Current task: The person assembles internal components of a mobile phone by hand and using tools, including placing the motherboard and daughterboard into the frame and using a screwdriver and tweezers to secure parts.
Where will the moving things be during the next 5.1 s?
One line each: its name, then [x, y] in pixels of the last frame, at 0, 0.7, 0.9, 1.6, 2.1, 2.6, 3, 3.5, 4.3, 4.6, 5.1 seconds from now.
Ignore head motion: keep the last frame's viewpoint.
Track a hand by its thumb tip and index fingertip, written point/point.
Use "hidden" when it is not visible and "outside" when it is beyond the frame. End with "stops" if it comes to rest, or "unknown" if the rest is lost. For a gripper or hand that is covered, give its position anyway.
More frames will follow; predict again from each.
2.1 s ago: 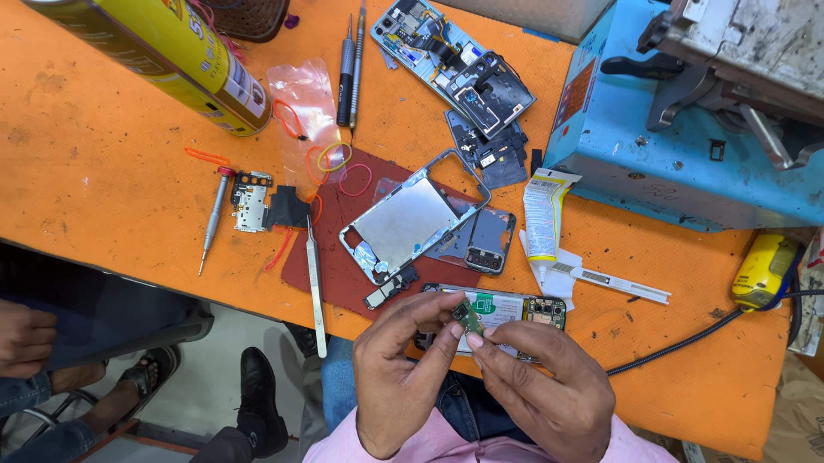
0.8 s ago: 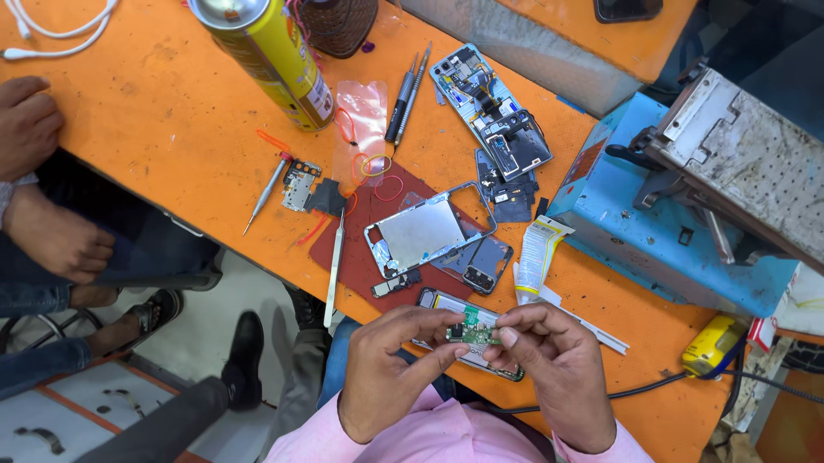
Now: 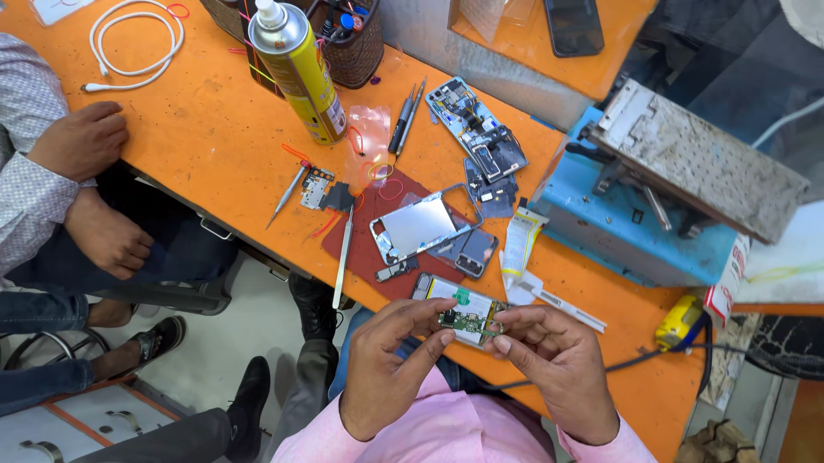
small green circuit board: [465, 323] [418, 344] [400, 303] [409, 254] [414, 259] [410, 255] [408, 253] [411, 251] [443, 254] [398, 235] hidden
left hand: [450, 337]/[446, 301] [393, 363]/[389, 330] [381, 325]/[375, 294] [396, 272]/[390, 250] [401, 275]/[397, 262] [399, 272]/[397, 259] [401, 266]/[391, 245] [406, 259]/[395, 240] [392, 294]/[424, 287] [382, 279]/[394, 269] [369, 260]/[357, 242]
right hand: [502, 343]/[499, 321] [456, 361]/[455, 334] [436, 313]/[432, 289] [428, 264]/[425, 246] [430, 267]/[429, 252] [430, 270]/[431, 249] [432, 263]/[430, 241] [424, 252]/[420, 238] [451, 234]/[445, 221] [465, 219]/[459, 203] [477, 212]/[475, 195]

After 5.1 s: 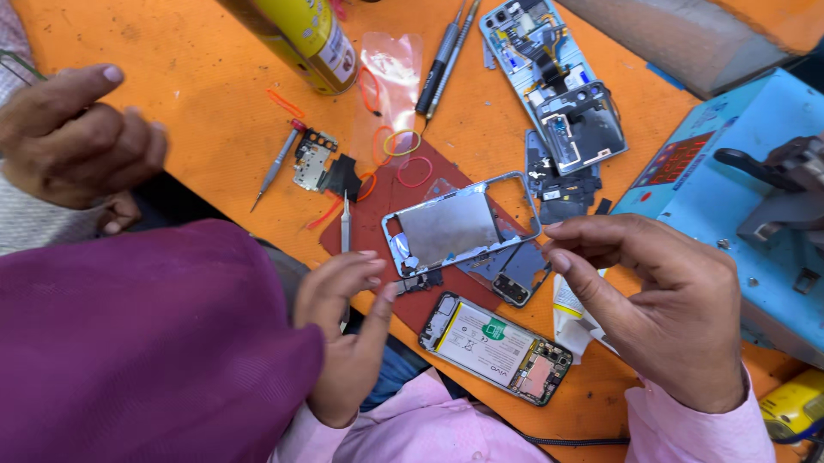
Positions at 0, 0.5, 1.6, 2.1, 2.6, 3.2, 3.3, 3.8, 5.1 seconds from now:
small black speaker module: [417, 282] [424, 288] [473, 295] [469, 305] [420, 295] stops
metal tweezers: [345, 231] [345, 231] [345, 231] [345, 231] [345, 231] [339, 252] [347, 258] [415, 293] [439, 308]
left hand: [391, 289]/[376, 266] [404, 309]/[398, 292] [451, 338]/[444, 296] [456, 329]/[447, 302] [395, 320]/[396, 303] [350, 279]/[337, 263] [350, 285]/[339, 271] [395, 326]/[386, 307] [427, 325]/[420, 302]
right hand: [559, 257]/[560, 230] [526, 269]/[532, 242] [503, 283]/[483, 265] [492, 302]/[486, 287] [510, 269]/[511, 252] [526, 261]/[525, 241] [529, 260]/[527, 241] [496, 293]/[488, 241] [507, 278]/[500, 266]

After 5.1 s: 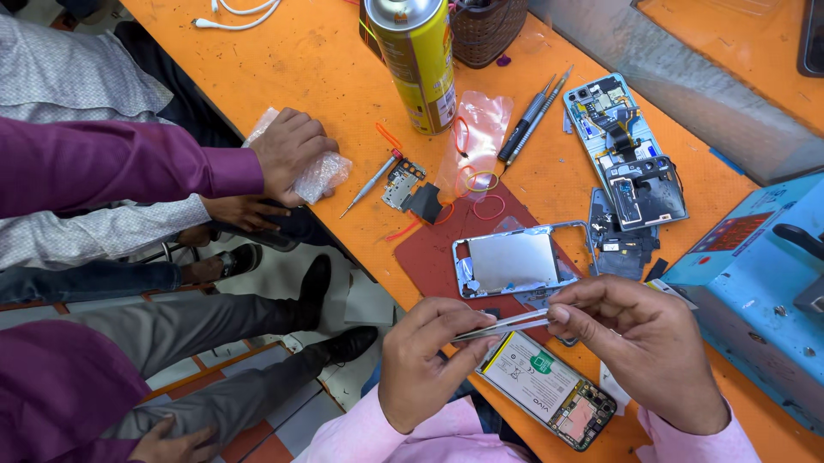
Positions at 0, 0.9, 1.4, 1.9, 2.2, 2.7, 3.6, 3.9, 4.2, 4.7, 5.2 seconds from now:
metal tweezers: [505, 325] [454, 216] [455, 224] [464, 214] [460, 212] [445, 226] stops
white tissue: [614, 386] [614, 386] [614, 386] [614, 386] [614, 386] [614, 386] [623, 379] [620, 387] [631, 394] [630, 387] [622, 386]
opened Vivo phone with white battery: [541, 386] [541, 386] [541, 386] [541, 386] [541, 386] [541, 386] [541, 386] [541, 386] [541, 386] [541, 386] [552, 399]
left hand: [487, 341]/[486, 318] [444, 236]/[434, 233] [448, 240]/[440, 228] [446, 235]/[442, 224] [434, 238]/[434, 228] [540, 361]/[556, 332] [617, 394]/[660, 372] [625, 385]/[667, 367] [629, 384]/[670, 366] [622, 393]/[671, 367] [536, 434]/[590, 378]
right hand: [565, 315]/[557, 304] outside outside [677, 440]/[687, 427] outside [684, 440]/[702, 420] [619, 414]/[636, 395] [640, 423]/[644, 406] [674, 427]/[685, 414] [677, 417]/[696, 398] [663, 445]/[679, 428]

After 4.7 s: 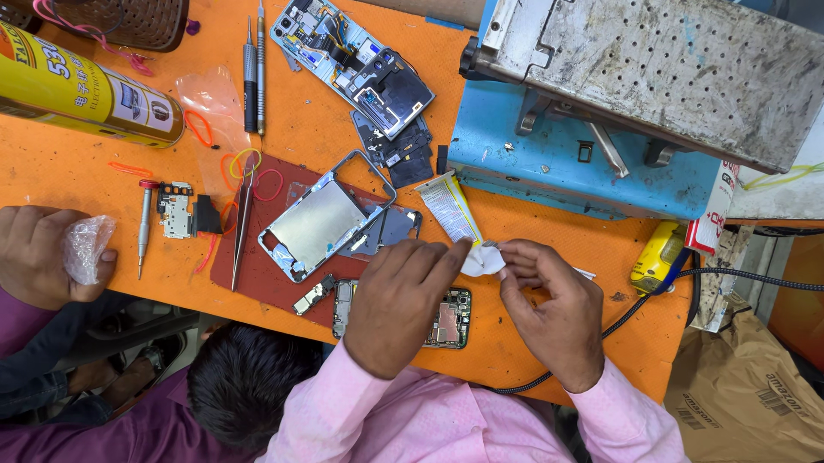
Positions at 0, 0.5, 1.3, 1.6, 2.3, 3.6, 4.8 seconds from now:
white tissue: [483, 261] [473, 266] [453, 276] [454, 281] [482, 276] [487, 284] [498, 273]
opened Vivo phone with white battery: [418, 318] [419, 317] [426, 322] [427, 322] [430, 314] [430, 305] [430, 305]
left hand: [443, 283]/[461, 239] [415, 356]/[425, 284] [417, 346]/[441, 294] [418, 353]/[439, 294] [424, 351]/[439, 288] [414, 383]/[426, 343] [417, 368]/[412, 350]
right hand: [504, 270]/[509, 245] [502, 300]/[501, 280] [492, 313]/[478, 296] [497, 317]/[483, 299] [534, 309]/[536, 280] [547, 322]/[543, 305] [554, 312]/[555, 293]

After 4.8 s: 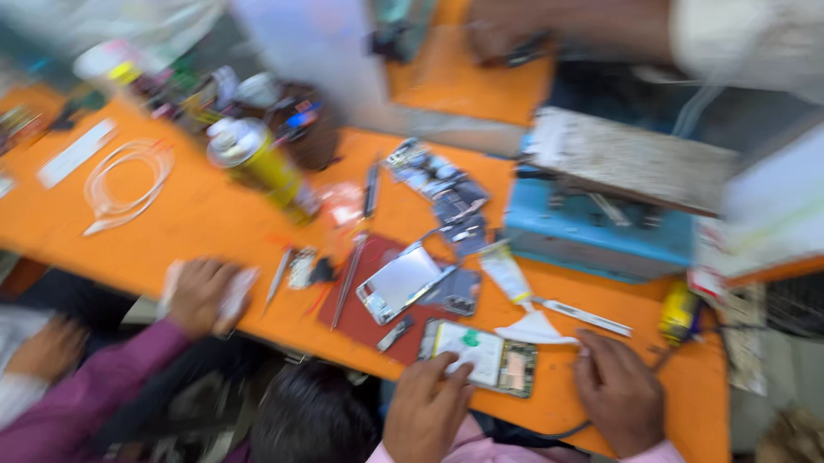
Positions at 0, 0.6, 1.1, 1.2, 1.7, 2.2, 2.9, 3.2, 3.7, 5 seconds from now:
white tissue: [534, 329] [542, 323] [540, 331] [539, 333] [527, 331] [529, 326] [536, 326] [520, 319] [518, 321] [529, 314]
black braided cable: [662, 360] [662, 360] [662, 360] [662, 360] [662, 360] [662, 360] [662, 360] [662, 360] [662, 360] [676, 421]
left hand: [471, 392]/[469, 366] [482, 433]/[484, 407] [495, 452]/[496, 421] [490, 451]/[490, 420] [400, 373]/[391, 375] [396, 338]/[385, 330] [401, 337]/[387, 319] [387, 334]/[376, 317] [362, 347]/[338, 333] [591, 436]/[594, 405]
right hand: [585, 353]/[583, 335] [594, 341]/[593, 327] [597, 345]/[593, 334] [595, 346]/[590, 335] [583, 344]/[578, 333] [581, 341]/[575, 332] [570, 354]/[566, 342] [557, 344]/[551, 334] [556, 342]/[553, 335] [693, 410]/[722, 370]

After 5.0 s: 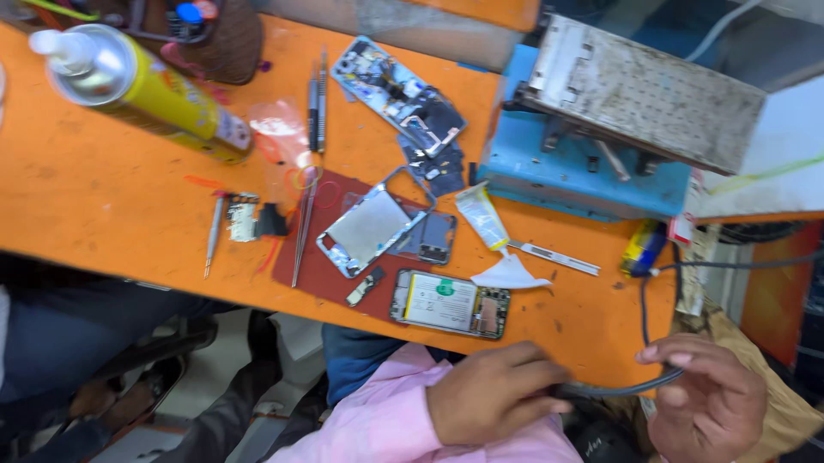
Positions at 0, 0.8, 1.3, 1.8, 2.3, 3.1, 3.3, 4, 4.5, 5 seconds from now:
phone midframe with metal plate: [376, 221] [376, 221] [372, 221] [371, 221] [390, 243] [411, 256] [418, 259] [435, 265] [437, 259] [439, 257]
black braided cable: [631, 388] [553, 241] [536, 248] [535, 261] stops
left hand: [558, 416]/[562, 384] [428, 325]/[421, 300] [353, 274]/[314, 219] [351, 269]/[312, 214] [362, 297]/[308, 241] [391, 313]/[335, 258] [399, 323]/[342, 262] [352, 282]/[354, 266] [376, 314]/[361, 296] [370, 340]/[372, 323]
right hand: [654, 393]/[687, 355] [544, 253]/[559, 233] [531, 258]/[546, 240] [484, 273]/[492, 245] [425, 288]/[421, 261] [423, 279]/[414, 270] [417, 287]/[415, 272] [426, 285]/[424, 269] [425, 286]/[425, 266] [432, 279]/[430, 262]

